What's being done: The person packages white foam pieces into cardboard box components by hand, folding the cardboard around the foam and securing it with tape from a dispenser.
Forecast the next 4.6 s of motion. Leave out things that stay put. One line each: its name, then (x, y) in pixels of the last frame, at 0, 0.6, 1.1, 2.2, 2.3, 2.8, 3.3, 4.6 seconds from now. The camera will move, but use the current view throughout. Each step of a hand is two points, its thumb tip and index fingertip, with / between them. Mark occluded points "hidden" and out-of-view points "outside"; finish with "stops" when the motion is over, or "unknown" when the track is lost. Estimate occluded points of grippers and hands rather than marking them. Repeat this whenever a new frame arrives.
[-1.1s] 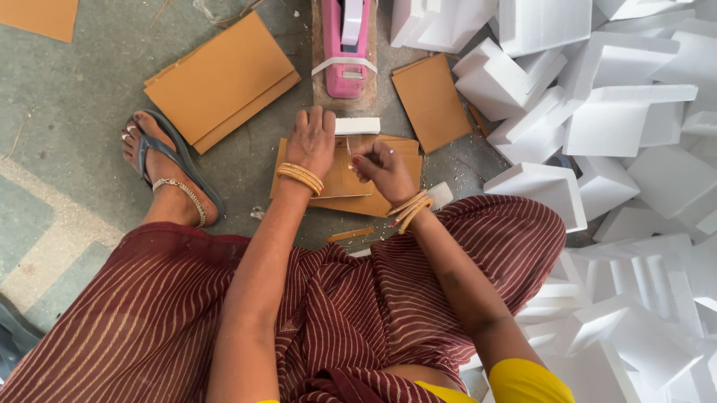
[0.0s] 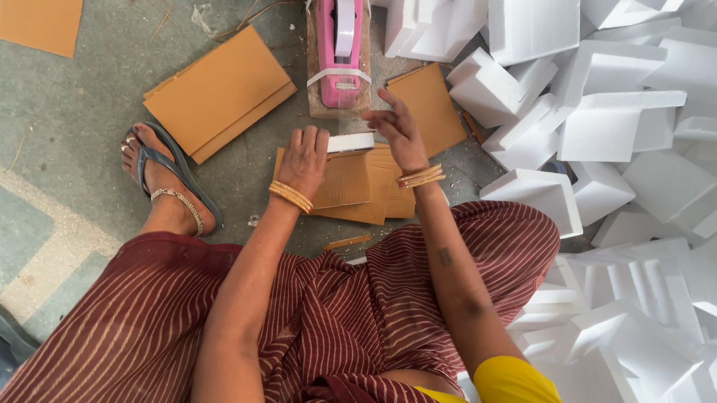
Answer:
white foam corner piece with cardboard lining: (343, 160) (342, 159) (356, 185) (356, 156) (356, 155) (352, 135) (351, 140) (354, 171)
left hand: (325, 156)/(323, 136) (325, 152)/(327, 135) (330, 179)/(334, 163) (336, 160)/(330, 127) (338, 160)/(331, 127) (337, 139)/(331, 108) (337, 144)/(333, 114) (336, 174)/(344, 152)
right hand: (377, 124)/(380, 94) (348, 117)/(368, 72) (361, 155)/(367, 133) (363, 122)/(359, 107) (363, 80)/(361, 78) (353, 156)/(355, 156) (351, 149)/(359, 161) (353, 148)/(372, 101)

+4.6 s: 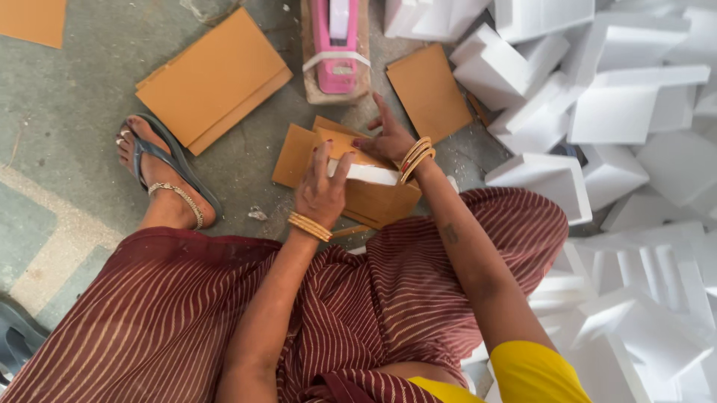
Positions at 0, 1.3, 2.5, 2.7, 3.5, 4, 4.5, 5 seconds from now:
stack of long brown cardboard strips: (345, 179) (345, 179) (352, 180) (352, 182) (311, 162) (302, 147) (285, 149) (286, 143)
stack of small brown cardboard sheets: (430, 94) (430, 94) (430, 94) (430, 94) (430, 94) (430, 94) (431, 104) (435, 115)
left hand: (341, 174)/(347, 152) (305, 166)/(301, 152) (312, 182)/(284, 160) (318, 183)/(286, 160) (294, 174)/(259, 142) (300, 159)/(288, 149) (284, 149)/(262, 147) (283, 146)/(249, 140)
right hand: (357, 146)/(377, 97) (399, 181)/(401, 140) (380, 186)/(398, 148) (374, 194)/(392, 150) (364, 181)/(359, 161) (381, 130)/(392, 117) (426, 126)/(461, 93) (446, 122)/(455, 115)

